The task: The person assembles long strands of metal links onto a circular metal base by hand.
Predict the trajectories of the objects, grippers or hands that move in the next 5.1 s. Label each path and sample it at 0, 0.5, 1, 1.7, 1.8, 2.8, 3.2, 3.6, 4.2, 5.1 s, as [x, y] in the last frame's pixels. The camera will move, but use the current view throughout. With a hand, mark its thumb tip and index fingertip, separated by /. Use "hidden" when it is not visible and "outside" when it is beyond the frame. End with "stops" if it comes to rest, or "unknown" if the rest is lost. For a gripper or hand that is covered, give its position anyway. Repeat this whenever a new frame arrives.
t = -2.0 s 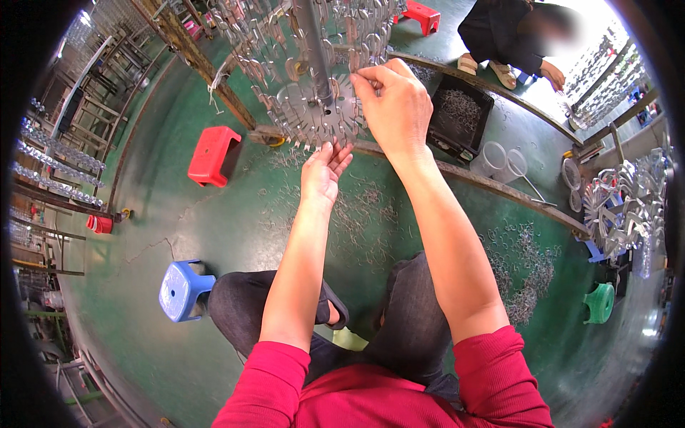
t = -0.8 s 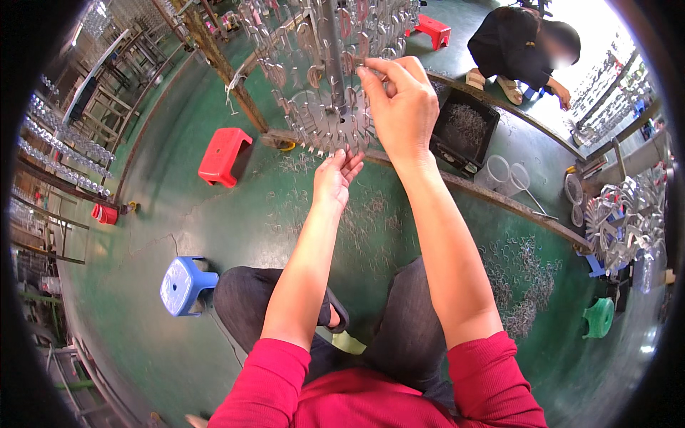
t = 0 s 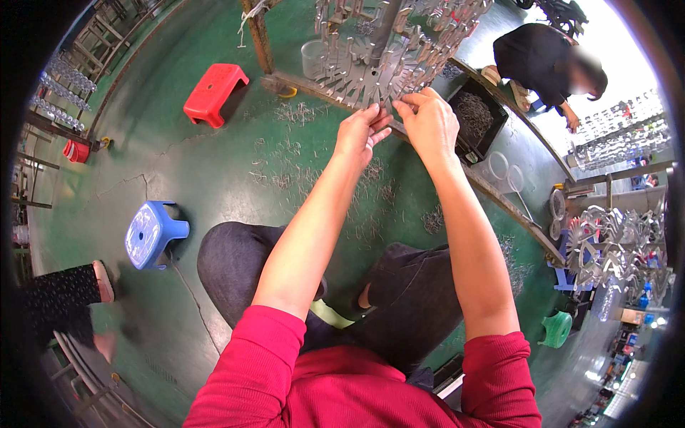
long strand of metal links: [422, 68] [421, 68] [421, 67] [429, 74] [427, 78] [425, 56] [425, 57] [421, 72] [411, 72] [406, 77]
left hand: [376, 105]/[380, 108] [381, 102]/[387, 109] [379, 98]/[383, 104] [375, 124]/[373, 114] [397, 119]/[396, 107] [410, 98]/[408, 89] [411, 101]/[409, 90] [408, 119]/[406, 109] [398, 117]/[398, 104] [399, 123]/[397, 109]
right hand: [400, 105]/[406, 103] [401, 100]/[407, 100] [399, 101]/[404, 102] [410, 119]/[415, 119] [409, 125]/[415, 123] [406, 126]/[404, 123] [401, 127]/[401, 125] [403, 126]/[402, 124] [386, 158]/[383, 156] [411, 142]/[408, 140]

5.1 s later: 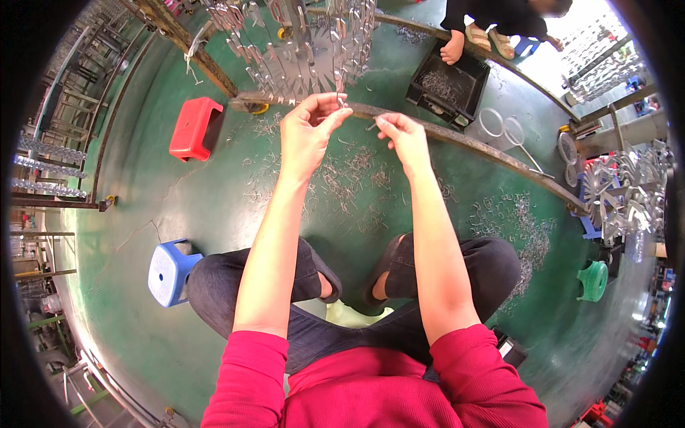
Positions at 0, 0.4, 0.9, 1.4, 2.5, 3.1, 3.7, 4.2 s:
long strand of metal links: [340, 62] [360, 58] [362, 55] [375, 47] [365, 46] [363, 44] [354, 42] [356, 38]
small wire hook: [371, 126] [366, 105] [362, 109] [365, 105] [362, 105] [363, 103] hidden hidden
left hand: [348, 112]/[342, 98] [358, 120]/[356, 111] [360, 119]/[359, 110] [356, 111]/[357, 100] [357, 98]/[356, 90] [357, 97]/[355, 90] [347, 93]/[346, 89] [346, 96]/[346, 95]
right hand: [379, 124]/[377, 123] [376, 103]/[378, 98] [372, 110]/[376, 105] [372, 106]/[380, 108] [368, 111]/[376, 111] [367, 114]/[374, 113] [372, 172]/[373, 169] [380, 161]/[380, 162]

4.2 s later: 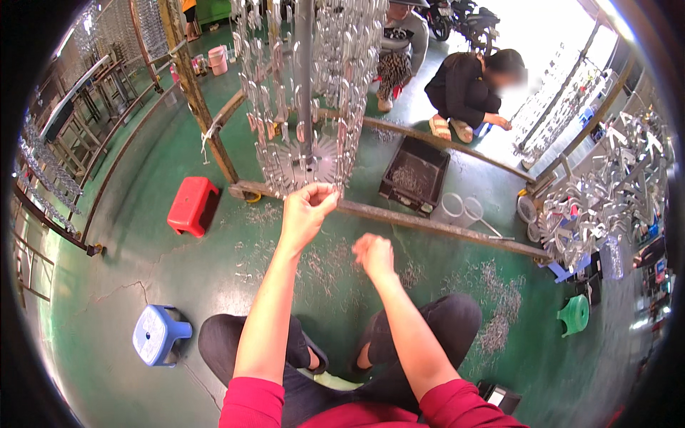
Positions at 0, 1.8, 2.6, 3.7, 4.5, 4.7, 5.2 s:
long strand of metal links: [345, 150] [348, 165] [343, 165] [337, 172] [342, 154] [340, 153] [346, 142]
small wire hook: hidden [341, 200] [340, 204] [333, 209] [328, 189] stops
left hand: [336, 195]/[336, 193] [339, 211]/[339, 205] [338, 215]/[336, 208] [323, 213]/[317, 196] [325, 195]/[325, 191] stops
right hand: [359, 247]/[359, 248] [348, 203]/[350, 202] [350, 200]/[347, 199] [339, 208]/[342, 203] [331, 188]/[334, 185] stops

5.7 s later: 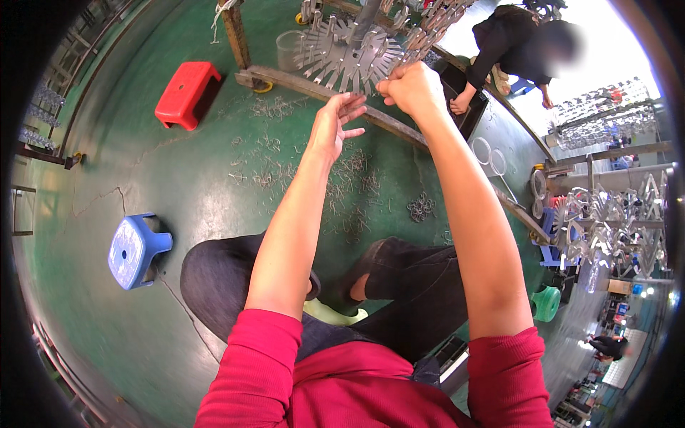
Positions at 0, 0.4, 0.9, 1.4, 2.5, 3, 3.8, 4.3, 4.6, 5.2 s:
circular spoked metal base on a pole: [354, 55] [361, 56] [365, 59] [363, 59] [356, 59] [348, 59] [354, 55] [360, 56] [357, 57] [329, 80]
long strand of metal links: [422, 43] [428, 42] [428, 43] [426, 42] [444, 38] outside [514, 2] [501, 39] [501, 39] hidden
left hand: [346, 92]/[358, 95] [353, 79]/[371, 93] [357, 77]/[366, 90] [359, 77]/[370, 87] [350, 87]/[361, 97] [342, 83]/[353, 87] [345, 84]/[352, 91] [346, 82]/[353, 89] [346, 80]/[352, 87] [309, 113]/[305, 117]
right hand: [381, 88]/[386, 85] [388, 83]/[395, 85] [394, 90]/[398, 86] [392, 90]/[398, 87] [397, 87]/[402, 87] [450, 3]/[454, 4] [440, 30]/[444, 27] [433, 62]/[437, 59] [405, 93]/[408, 86] [389, 162]/[391, 158]

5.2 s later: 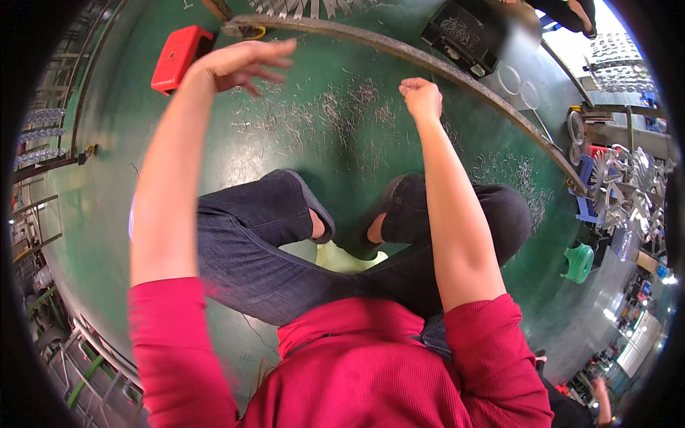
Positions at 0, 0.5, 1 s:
left hand: [281, 44]/[287, 50] [266, 190]/[263, 149] unknown
right hand: [401, 89]/[404, 85] [372, 125]/[375, 123] [376, 124]/[381, 122]

